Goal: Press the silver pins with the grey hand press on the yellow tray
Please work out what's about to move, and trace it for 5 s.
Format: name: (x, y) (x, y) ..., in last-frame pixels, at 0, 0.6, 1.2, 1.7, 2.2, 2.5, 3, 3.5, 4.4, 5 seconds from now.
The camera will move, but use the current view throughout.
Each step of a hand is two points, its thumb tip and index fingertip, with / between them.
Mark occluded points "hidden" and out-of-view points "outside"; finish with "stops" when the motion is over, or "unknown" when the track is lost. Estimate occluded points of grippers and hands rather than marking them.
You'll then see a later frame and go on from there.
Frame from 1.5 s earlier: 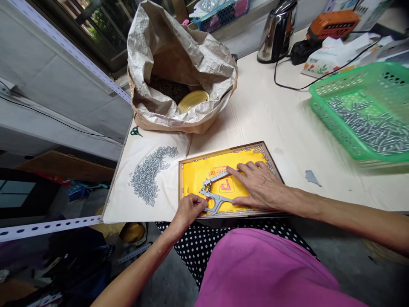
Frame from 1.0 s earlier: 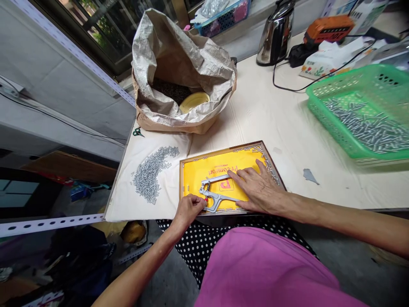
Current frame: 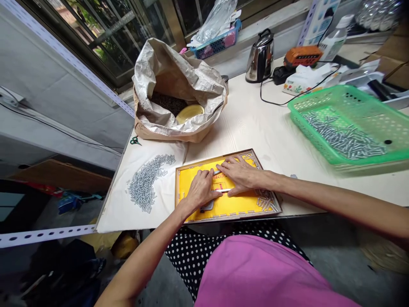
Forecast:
grey metal hand press: (215, 186) (207, 189) (216, 188) (216, 182) (204, 180) (215, 186) (216, 191) (213, 193) (215, 185) (215, 189)
small silver pin: hidden hidden hidden hidden hidden hidden hidden hidden (198, 192) (206, 196)
left hand: (220, 195)/(216, 173) (206, 188)/(201, 180) (227, 186)/(220, 180) (223, 187)/(221, 181) (219, 200)/(222, 199) (181, 177)/(184, 171) (165, 175)/(166, 176) (163, 176)/(166, 178) (199, 192)/(198, 191) (205, 196)/(205, 197)
right hand: (227, 194)/(217, 168) (226, 193)/(221, 175) (222, 186)/(221, 179) (222, 189)/(221, 176) (224, 167)/(227, 171) (233, 165)/(235, 168) (234, 169)/(236, 171) (231, 171)/(234, 174) (235, 163)/(234, 163) (233, 166)/(234, 168)

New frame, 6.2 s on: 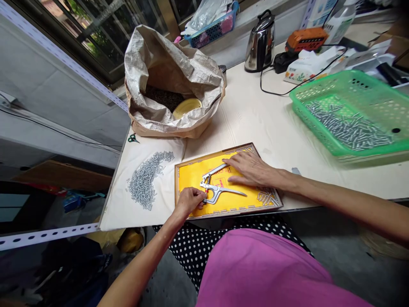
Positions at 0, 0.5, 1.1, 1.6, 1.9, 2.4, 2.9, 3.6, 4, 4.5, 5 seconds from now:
small silver pin: hidden hidden hidden hidden hidden hidden hidden hidden hidden (197, 192) (202, 198)
left hand: (205, 195)/(205, 200) (205, 194)/(204, 202) (208, 191)/(205, 188) (221, 190)/(218, 177) (220, 186)/(217, 184) (226, 193)/(229, 195) (164, 173)/(163, 178) (158, 177)/(162, 175) (162, 180)/(166, 183) (198, 193)/(197, 195) (202, 196)/(201, 200)
right hand: (228, 179)/(224, 163) (232, 194)/(222, 167) (232, 191)/(223, 171) (228, 185)/(226, 177) (226, 180)/(228, 182) (227, 168)/(225, 167) (227, 164)/(224, 167) (226, 162)/(224, 165) (225, 163)/(224, 164) stops

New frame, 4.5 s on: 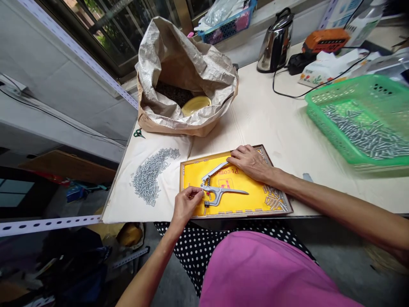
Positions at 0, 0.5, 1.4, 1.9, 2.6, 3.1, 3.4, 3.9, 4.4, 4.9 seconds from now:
grey metal hand press: (217, 186) (217, 187) (217, 192) (217, 193) (218, 193) (217, 189) (217, 187) (215, 183) (216, 179) (218, 178)
small silver pin: (203, 191) (207, 198) (207, 202) (207, 202) hidden hidden hidden hidden hidden hidden
left hand: (203, 192)/(202, 194) (207, 196)/(206, 200) (208, 200)/(204, 209) (207, 201)/(204, 210) (221, 202)/(218, 181) (224, 193)/(220, 176) (222, 189)/(220, 174) (222, 185)/(220, 171) (221, 180)/(218, 170) (220, 176)/(219, 175)
right hand: (232, 162)/(229, 163) (232, 161)/(229, 162) (233, 200)/(226, 169) (236, 203)/(225, 174) (231, 195)/(219, 174) (228, 184)/(222, 174) (228, 187)/(222, 172) (227, 182)/(225, 170) (223, 176)/(223, 169) (223, 170)/(227, 171)

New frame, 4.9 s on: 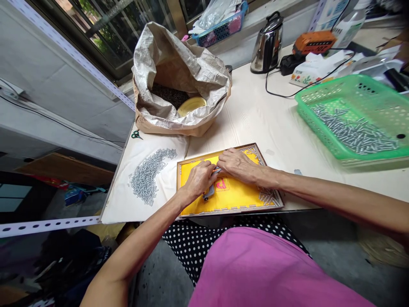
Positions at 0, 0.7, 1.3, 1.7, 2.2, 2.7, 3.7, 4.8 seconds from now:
grey metal hand press: (214, 176) (213, 172) (213, 168) (215, 185) (215, 184) (213, 180) stops
small silver pin: hidden hidden hidden hidden (168, 164) (199, 187) (205, 193) (205, 193)
left hand: (216, 173)/(215, 173) (215, 174)/(213, 160) (188, 189)/(189, 189) (158, 168)/(161, 168) (168, 165)/(170, 165) (199, 186)/(200, 188) (204, 191)/(204, 196) (204, 193)/(204, 197)
right hand: (218, 168)/(222, 169) (226, 154)/(229, 158) (242, 156)/(244, 161) (236, 166)/(240, 172) (233, 167)/(233, 168) (225, 185)/(224, 188) (224, 184)/(223, 186) (222, 187)/(217, 166)

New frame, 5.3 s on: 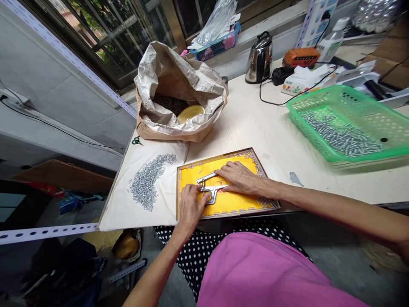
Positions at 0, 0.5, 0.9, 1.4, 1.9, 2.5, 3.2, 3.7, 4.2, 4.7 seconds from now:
small silver pin: hidden hidden hidden hidden hidden (182, 175) (208, 198) (210, 200) (212, 202) (213, 202)
left hand: (207, 193)/(204, 187) (222, 193)/(220, 177) (219, 184)/(217, 183) (178, 177)/(180, 174) (163, 173)/(165, 173) (181, 177)/(183, 177) (209, 197)/(208, 201) (214, 199)/(209, 205) (217, 202)/(210, 209) (217, 202)/(209, 211)
right hand: (221, 190)/(216, 174) (229, 191)/(223, 176) (222, 180)/(225, 179) (222, 185)/(222, 188) unknown

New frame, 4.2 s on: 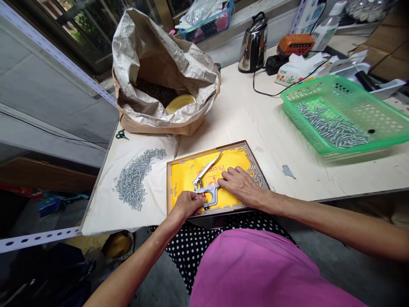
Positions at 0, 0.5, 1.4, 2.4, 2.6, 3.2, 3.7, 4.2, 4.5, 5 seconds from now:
grey metal hand press: (208, 184) (208, 185) (213, 177) (220, 184) (220, 184) (217, 181) (216, 180) (215, 183) stops
small silver pin: hidden hidden hidden hidden hidden (208, 190) (211, 195) (211, 198) stops
left hand: (210, 199)/(203, 207) (210, 199)/(201, 209) (214, 181)/(214, 172) (148, 168)/(152, 167) (151, 165)/(155, 167) (208, 191)/(208, 193) (210, 193)/(210, 199) (216, 197)/(210, 203) stops
right hand: (224, 184)/(221, 185) (222, 187)/(212, 165) (224, 174)/(220, 173) (242, 188)/(233, 187) (240, 188)/(234, 187) (237, 184)/(232, 185) (235, 182)/(232, 185) (233, 184)/(230, 185) (227, 182)/(228, 182) (219, 164)/(218, 163)

